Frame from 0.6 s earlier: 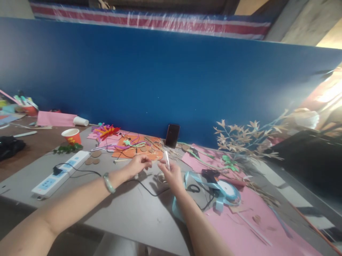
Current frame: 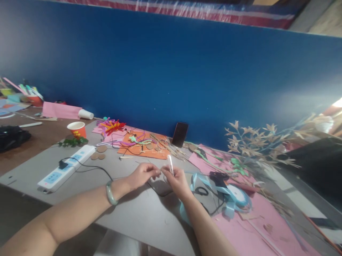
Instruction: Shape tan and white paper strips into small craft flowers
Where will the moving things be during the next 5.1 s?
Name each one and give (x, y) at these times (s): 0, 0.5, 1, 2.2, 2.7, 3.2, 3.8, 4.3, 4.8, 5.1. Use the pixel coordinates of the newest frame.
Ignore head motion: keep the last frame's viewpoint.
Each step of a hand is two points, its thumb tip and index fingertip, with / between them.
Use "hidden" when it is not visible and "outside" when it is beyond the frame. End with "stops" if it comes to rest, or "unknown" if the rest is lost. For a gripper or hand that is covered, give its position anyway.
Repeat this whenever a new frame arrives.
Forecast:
white pen-like craft tool: (170, 164) (169, 165) (169, 165) (168, 165) (170, 164) (172, 163) (160, 163) stops
left hand: (161, 172)/(159, 176) (159, 172)/(158, 173) (160, 174)/(157, 175) (159, 172)/(157, 173) (160, 172)/(157, 175) (160, 174)/(156, 173) (158, 167)/(154, 170) (159, 170)/(158, 172) stops
right hand: (163, 169)/(163, 175) (161, 171)/(161, 175) (160, 171)/(161, 177) (161, 170)/(161, 175) (162, 168)/(165, 176) (163, 168)/(165, 172) (161, 167)/(159, 172) (159, 167)/(155, 178) (159, 167)/(159, 180) (161, 166)/(161, 179)

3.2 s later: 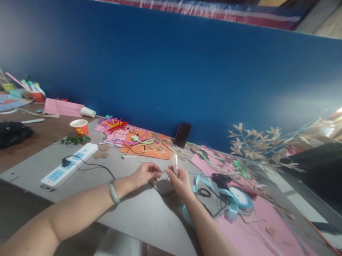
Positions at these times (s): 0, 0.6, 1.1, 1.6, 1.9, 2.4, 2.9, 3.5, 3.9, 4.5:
white pen-like craft tool: (176, 164) (164, 163) (161, 165) (160, 166) (162, 164) (185, 159) (160, 165) (172, 163) (165, 161) (163, 164)
tan paper strip: (164, 171) (162, 169) (166, 168) (166, 168) (164, 168) (153, 171) (167, 170) (165, 168) (165, 166) (162, 168)
left hand: (163, 174)/(160, 173) (162, 167)/(157, 170) (163, 171)/(161, 173) (164, 170)/(159, 173) (163, 170)/(159, 173) (159, 165)/(156, 167) (162, 170)/(158, 174) (162, 169)/(158, 171) (161, 167)/(157, 170) (163, 169)/(158, 172)
right hand: (167, 168)/(168, 172) (164, 168)/(162, 172) (163, 168)/(158, 179) (163, 167)/(162, 180) (164, 166)/(165, 179) (182, 159)/(179, 171) (162, 167)/(160, 182) (173, 163)/(172, 177) (167, 166)/(166, 175) (163, 167)/(164, 180)

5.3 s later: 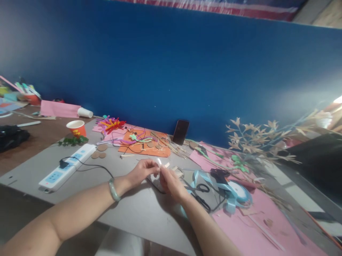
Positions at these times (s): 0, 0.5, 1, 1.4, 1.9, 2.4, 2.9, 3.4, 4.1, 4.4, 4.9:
white pen-like craft tool: (159, 163) (202, 153) (199, 153) (187, 153) (183, 153) (175, 160) (176, 159) (178, 157) (162, 161) (160, 163) (168, 158)
white paper strip: (132, 154) (132, 154) (132, 154) (132, 154) (131, 155) (166, 168) (163, 170) (165, 169) (164, 162) (165, 163) (157, 169)
left hand: (161, 169)/(157, 172) (166, 170)/(163, 171) (163, 169)/(162, 170) (122, 152)/(122, 155) (128, 155)/(126, 158) (165, 169)/(162, 170) (163, 169)/(160, 173) (163, 169)/(160, 173) (161, 166)/(158, 169) stops
right hand: (163, 164)/(162, 179) (203, 152)/(195, 163) (199, 154)/(191, 164) (187, 155)/(183, 167) (183, 157)/(180, 168) (165, 165)/(168, 170) (166, 164)/(170, 169) (172, 161)/(174, 169) (162, 164)/(163, 172) (162, 165)/(160, 175) (172, 159)/(172, 171)

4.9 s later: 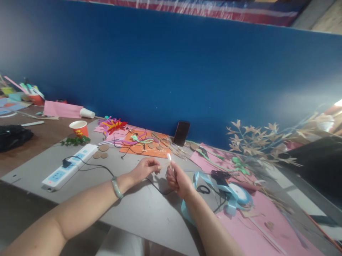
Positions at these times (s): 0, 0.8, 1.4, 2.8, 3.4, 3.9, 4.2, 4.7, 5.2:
white pen-like craft tool: (169, 159) (161, 163) (168, 161) (165, 162) (160, 163) (179, 155) (161, 164) (166, 160) (180, 157)
white paper strip: (158, 170) (166, 164) (163, 164) (162, 167) (167, 165) (156, 173) (168, 166) (162, 166) (173, 161)
right hand: (173, 160)/(173, 173) (163, 165)/(164, 178) (169, 163)/(172, 174) (166, 163)/(169, 176) (161, 166)/(162, 176) (178, 157)/(179, 171) (162, 166)/(163, 178) (168, 162)/(170, 174) (173, 161)/(174, 165)

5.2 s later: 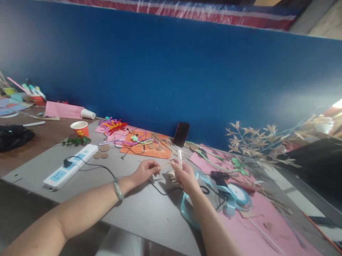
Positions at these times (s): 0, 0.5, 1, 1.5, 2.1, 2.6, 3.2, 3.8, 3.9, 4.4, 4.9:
white pen-like craft tool: (180, 158) (190, 155) (201, 155) (199, 156) (202, 157) (185, 157) (186, 157) (188, 157) (188, 157) (197, 157) (198, 158)
white paper strip: (172, 161) (177, 161) (186, 158) (185, 159) (184, 161) (175, 162) (175, 162) (176, 162) (176, 162) (181, 159) (181, 159)
left hand: (162, 168)/(159, 171) (165, 173)/(165, 175) (168, 175)/(170, 176) (170, 175)/(170, 174) (170, 168)/(168, 170) (173, 165)/(171, 165) (173, 162)/(170, 165) (172, 166)/(169, 163) (172, 164)/(169, 163) (167, 175)/(169, 174) (168, 169)/(168, 171)
right hand: (173, 162)/(174, 165) (183, 158)/(185, 164) (193, 157)/(193, 163) (192, 158)/(192, 164) (192, 158)/(195, 164) (178, 162)/(180, 166) (178, 161)/(180, 167) (179, 162)/(182, 165) (179, 161)/(182, 164) (188, 158)/(190, 164) (188, 158)/(191, 164)

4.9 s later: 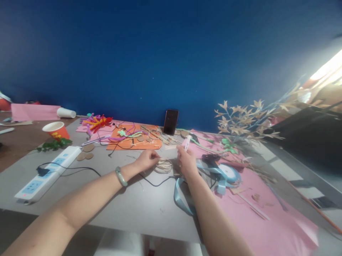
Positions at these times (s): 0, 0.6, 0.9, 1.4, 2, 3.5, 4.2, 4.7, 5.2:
white pen-like craft tool: (187, 144) (184, 143) (175, 146) (172, 148) (172, 148) (163, 152) (169, 148) (165, 150) (162, 152)
white paper strip: (171, 147) (170, 152) (164, 158) hidden hidden hidden hidden hidden hidden
left hand: (159, 159)/(159, 161) (161, 160)/(158, 162) (158, 156)/(155, 161) (130, 140)/(131, 142) (134, 143)/(135, 145) (143, 151)/(142, 152) (143, 151)/(143, 155) (151, 162)/(151, 165) (150, 161)/(150, 165)
right hand: (178, 146)/(181, 151) (176, 148)/(179, 153) (170, 154)/(174, 156) (167, 155)/(169, 157) (170, 154)/(169, 155) (155, 158)/(155, 157) (160, 153)/(162, 160) (155, 157)/(158, 161) (152, 160)/(154, 164)

